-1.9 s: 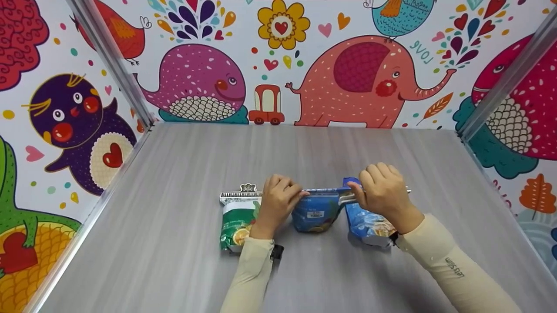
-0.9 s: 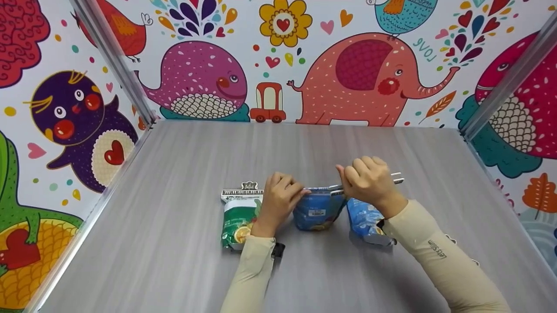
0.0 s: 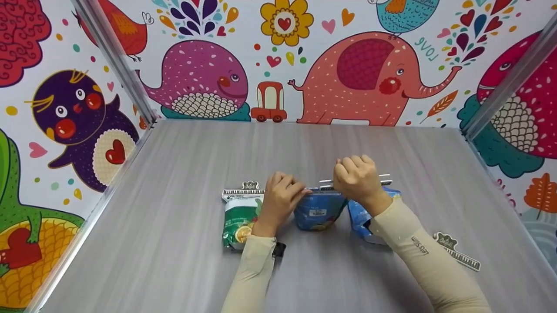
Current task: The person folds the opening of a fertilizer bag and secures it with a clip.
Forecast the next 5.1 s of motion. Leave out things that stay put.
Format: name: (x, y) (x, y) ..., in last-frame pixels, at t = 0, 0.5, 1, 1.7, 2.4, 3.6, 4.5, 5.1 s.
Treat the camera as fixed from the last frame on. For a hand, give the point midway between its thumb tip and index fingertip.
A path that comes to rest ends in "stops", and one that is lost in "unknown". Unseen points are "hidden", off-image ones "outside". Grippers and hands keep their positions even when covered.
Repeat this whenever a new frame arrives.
piano-key bag clip: (355, 183) (349, 185) (346, 186) (335, 186) (333, 189) (331, 189) (328, 189) (323, 189)
right hand: (340, 172) (333, 175) (331, 176) (324, 177) (323, 177) (332, 179) (331, 181) (320, 182)

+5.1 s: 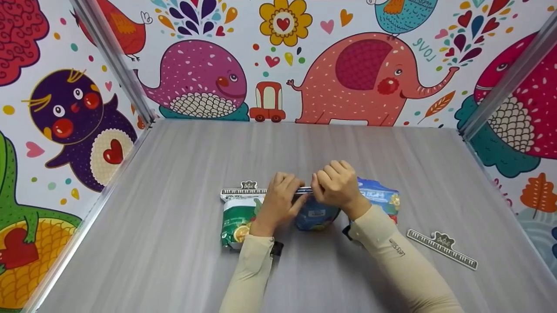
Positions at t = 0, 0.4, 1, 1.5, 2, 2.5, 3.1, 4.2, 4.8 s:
right hand: (319, 182) (318, 182) (319, 185) (321, 187) (327, 190) (341, 191) (344, 191) (343, 194) (344, 196)

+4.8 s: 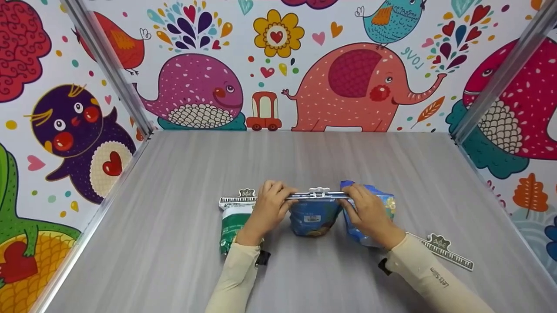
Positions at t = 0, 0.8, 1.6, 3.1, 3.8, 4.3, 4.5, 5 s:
piano-key bag clip: (319, 195) (319, 194) (319, 192) (313, 190) (311, 190) (307, 195) (307, 194) (305, 200)
blue fertilizer bag with white sticker: (313, 217) (315, 218) (315, 217) (312, 223) (310, 223) (306, 226) stops
left hand: (298, 200) (297, 202) (295, 201) (288, 199) (279, 194) (277, 200) stops
right hand: (340, 200) (340, 201) (340, 199) (335, 197) (341, 194) (333, 201) (332, 203) (332, 209)

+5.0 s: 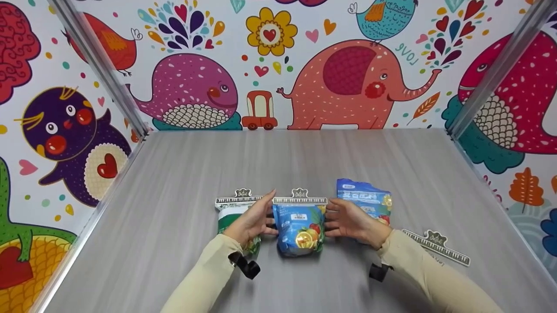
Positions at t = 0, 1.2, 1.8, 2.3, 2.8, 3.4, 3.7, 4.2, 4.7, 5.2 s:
blue fertilizer bag with white sticker: (299, 229) (284, 217) stops
blue fertilizer bag with torn top: (366, 205) (366, 205) (366, 205) (366, 205) (366, 205) (366, 205) (366, 205) (366, 205) (366, 205) (360, 215)
left hand: (276, 202) (280, 203) (284, 197) (302, 188) (315, 178) (331, 174) (338, 177) (355, 186) stops
right hand: (328, 208) (327, 210) (332, 200) (346, 185) (365, 174) (392, 169) (396, 172) (398, 181) (398, 188) (395, 191)

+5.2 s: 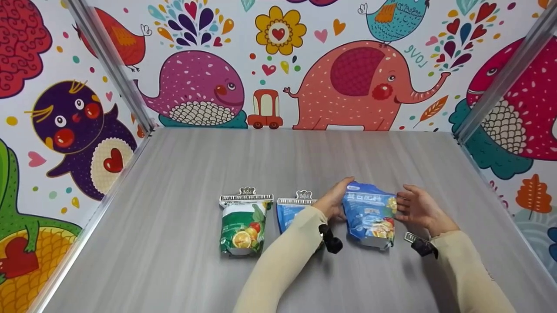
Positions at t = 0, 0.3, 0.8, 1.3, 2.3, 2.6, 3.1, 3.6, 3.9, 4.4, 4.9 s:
left hand: (359, 191) (356, 190) (351, 188) (347, 187) (348, 189) (347, 189) (349, 189) (348, 190) (347, 190) (346, 188) (345, 184)
right hand: (400, 194) (395, 195) (396, 195) (396, 193) (399, 190) (401, 191) (402, 194) (406, 190) (406, 190) (408, 187) (408, 183)

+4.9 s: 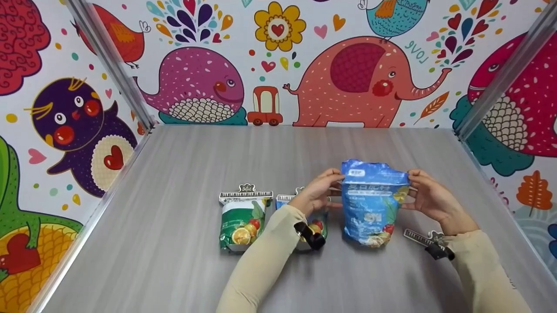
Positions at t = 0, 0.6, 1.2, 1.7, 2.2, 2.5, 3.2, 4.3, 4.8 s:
left hand: (345, 181) (343, 175) (341, 176) (340, 182) (339, 187) (339, 190) (338, 189) (357, 194) (361, 198)
right hand: (408, 180) (408, 174) (408, 177) (407, 184) (407, 189) stops

